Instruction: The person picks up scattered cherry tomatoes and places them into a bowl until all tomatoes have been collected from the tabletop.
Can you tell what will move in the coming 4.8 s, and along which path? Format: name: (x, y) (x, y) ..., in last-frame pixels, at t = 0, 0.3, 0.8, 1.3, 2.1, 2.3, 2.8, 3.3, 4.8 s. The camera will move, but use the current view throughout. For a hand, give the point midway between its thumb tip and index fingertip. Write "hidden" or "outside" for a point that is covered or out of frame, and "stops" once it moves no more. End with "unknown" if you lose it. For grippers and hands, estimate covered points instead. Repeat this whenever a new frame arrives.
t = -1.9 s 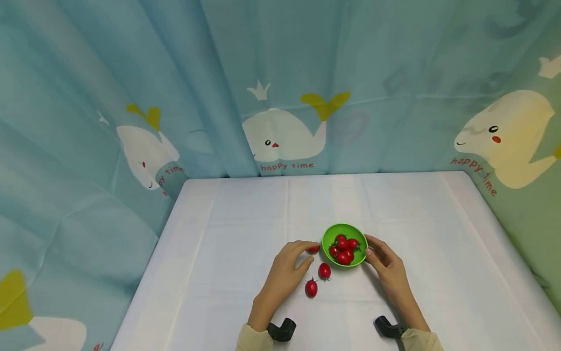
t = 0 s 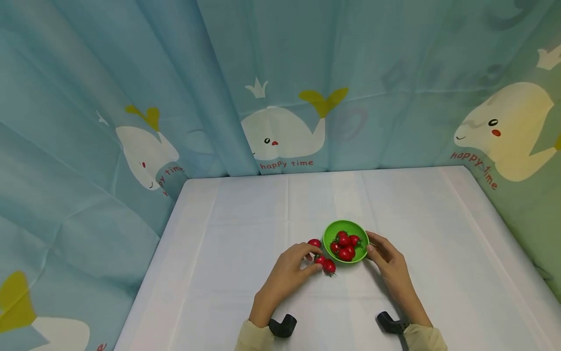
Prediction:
red cherry tomato: (320, 260) (329, 248) (339, 234) (340, 231) (347, 231) stops
left hand: (323, 261) (328, 249) (339, 235) (339, 231) (343, 231) (341, 230) (327, 233) (311, 236) unknown

